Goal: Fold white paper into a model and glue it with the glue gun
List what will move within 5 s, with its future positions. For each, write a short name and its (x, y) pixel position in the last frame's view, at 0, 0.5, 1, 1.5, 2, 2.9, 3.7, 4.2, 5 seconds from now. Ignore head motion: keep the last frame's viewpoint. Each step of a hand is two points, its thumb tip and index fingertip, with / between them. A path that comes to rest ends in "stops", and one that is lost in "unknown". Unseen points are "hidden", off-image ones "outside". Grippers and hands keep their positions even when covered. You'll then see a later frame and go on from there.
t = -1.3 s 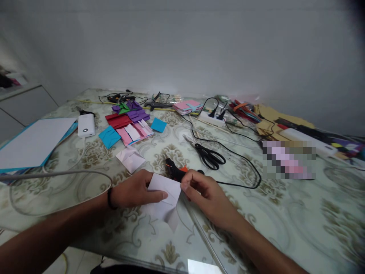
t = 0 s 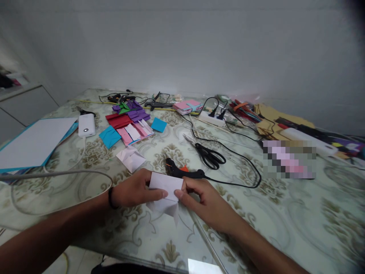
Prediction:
white folded paper model: (165, 195) (165, 192) (165, 191) (165, 193) (165, 198) (167, 206) (166, 203) (167, 201) (169, 204)
right hand: (174, 189)/(186, 202) (174, 189)/(185, 201) (175, 190)/(185, 200) (174, 193)/(186, 202) (172, 196)/(183, 206) (173, 203)/(181, 209) (175, 201)/(184, 205) (175, 198)/(186, 203) (175, 196)/(185, 202)

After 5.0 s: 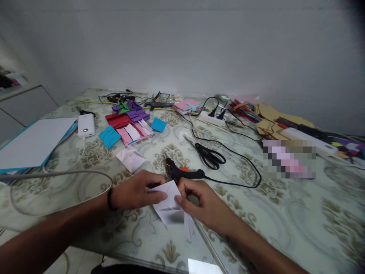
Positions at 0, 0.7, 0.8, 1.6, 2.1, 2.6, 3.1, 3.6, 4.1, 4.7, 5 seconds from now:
white folded paper model: (169, 204) (168, 210) (168, 211) (166, 224) (162, 183) (166, 198) (162, 192) (158, 185) (159, 187) stops
black and orange glue gun: (177, 173) (177, 173) (177, 173) (177, 173) (177, 173) (177, 173) (180, 174) (206, 159) (195, 176) stops
left hand: (170, 197)/(159, 199) (170, 201)/(162, 203) (171, 202)/(161, 204) (173, 206)/(160, 211) (157, 162)/(147, 177) (167, 186)/(162, 190) (162, 178)/(154, 183) (159, 170)/(149, 178) (160, 172)/(152, 179) stops
right hand: (174, 196)/(185, 202) (171, 202)/(190, 210) (171, 204)/(189, 210) (168, 215)/(186, 220) (177, 187)/(175, 184) (185, 178)/(181, 183) (191, 182)/(180, 170) (195, 164)/(200, 170) (180, 179)/(194, 188) stops

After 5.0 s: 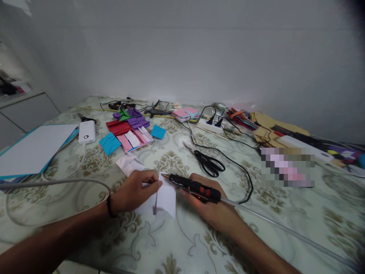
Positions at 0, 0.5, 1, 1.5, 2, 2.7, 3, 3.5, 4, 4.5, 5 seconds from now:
white folded paper model: (160, 197) (159, 196) (159, 193) (157, 187) (157, 183) (159, 191) (160, 191) (161, 191) (159, 187) (157, 184) (156, 183)
left hand: (160, 181)/(154, 190) (160, 180)/(152, 189) (159, 178)/(152, 186) (156, 173)/(148, 181) (152, 168)/(146, 179) (156, 173)/(145, 185) (156, 174)/(145, 185) (157, 174)/(146, 186) (155, 172)/(149, 183) (152, 168)/(147, 180) (151, 167)/(146, 179)
right hand: (181, 187)/(195, 198) (183, 187)/(196, 197) (185, 184)/(197, 195) (186, 183)/(197, 194) (183, 183)/(196, 194) (178, 192)/(190, 202) (181, 190)/(194, 200) (183, 186)/(198, 197) (184, 185)/(198, 196) (184, 184)/(197, 196) (185, 182)/(197, 194)

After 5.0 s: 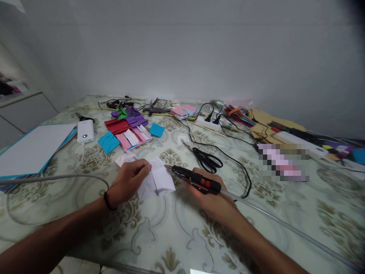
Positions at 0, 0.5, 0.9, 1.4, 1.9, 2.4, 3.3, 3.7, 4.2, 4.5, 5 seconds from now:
white folded paper model: (156, 180) (156, 176) (159, 182) (165, 197) (165, 193) (165, 196) (166, 199) (166, 203) (166, 206) stops
black and orange glue gun: (195, 179) (194, 175) (181, 175) stops
left hand: (150, 165)/(146, 176) (149, 162)/(142, 175) (153, 167)/(149, 178) (160, 176)/(151, 188) (165, 183)/(165, 175) (163, 182)/(167, 180) (165, 194)/(170, 186) (168, 195)/(164, 200) (168, 194)/(166, 203) stops
right hand: (184, 178)/(196, 189) (184, 175)/(195, 184) (191, 180)/(183, 169) (177, 188)/(170, 179) (178, 184)/(172, 173) (180, 183)/(172, 181) (171, 193)/(174, 197) (171, 193)/(181, 206) (174, 191)/(177, 204) (175, 191)/(178, 205) (174, 192)/(180, 206)

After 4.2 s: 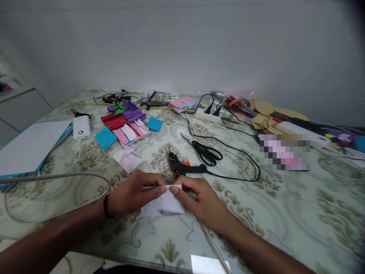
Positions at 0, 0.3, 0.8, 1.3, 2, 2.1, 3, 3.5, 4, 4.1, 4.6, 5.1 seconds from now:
white folded paper model: (164, 201) (163, 203) (163, 202) (163, 203) (164, 209) (162, 208) (164, 212) (164, 205) (165, 211) (165, 211) (162, 209) (161, 210)
left hand: (166, 188)/(164, 197) (167, 190)/(166, 196) (166, 189)/(163, 197) (166, 189)/(163, 199) (168, 195)/(165, 203) (168, 193)/(165, 200) (163, 210)/(156, 210) (163, 204)/(154, 205) (167, 205)/(154, 210) (168, 202)/(152, 209) (168, 199)/(144, 203) (166, 205)/(150, 207)
right hand: (172, 185)/(176, 198) (173, 185)/(176, 199) (171, 186)/(178, 200) (167, 194)/(179, 204) (166, 205)/(173, 213) (166, 203)/(172, 212) (167, 198)/(173, 208) (170, 192)/(172, 199) (170, 196)/(171, 201) (170, 197)/(171, 201) (176, 192)/(180, 198) (173, 193)/(176, 199)

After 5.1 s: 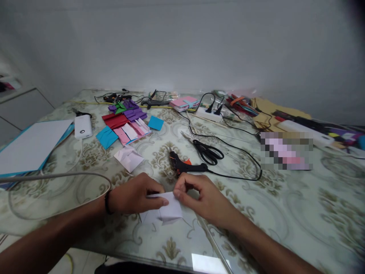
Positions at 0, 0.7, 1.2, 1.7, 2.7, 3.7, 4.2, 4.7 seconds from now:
white folded paper model: (163, 208) (166, 203) (165, 202) (164, 191) (159, 159) (161, 163) (154, 156) (146, 152)
black and orange glue gun: (181, 166) (181, 166) (181, 166) (181, 166) (181, 166) (185, 169) (188, 158) (208, 156)
left hand: (167, 203)/(151, 205) (169, 193)/(156, 202) (169, 191)/(162, 199) (164, 183)/(155, 191) (160, 165)/(161, 174) (158, 165)/(161, 169) (157, 164)/(161, 159) (151, 156)/(150, 157)
right hand: (174, 191)/(178, 197) (175, 196)/(185, 202) (171, 200)/(173, 206) (169, 196)/(167, 198) (190, 163)/(193, 166) (187, 174)/(183, 160) (196, 170)/(189, 159) (195, 164)/(196, 167)

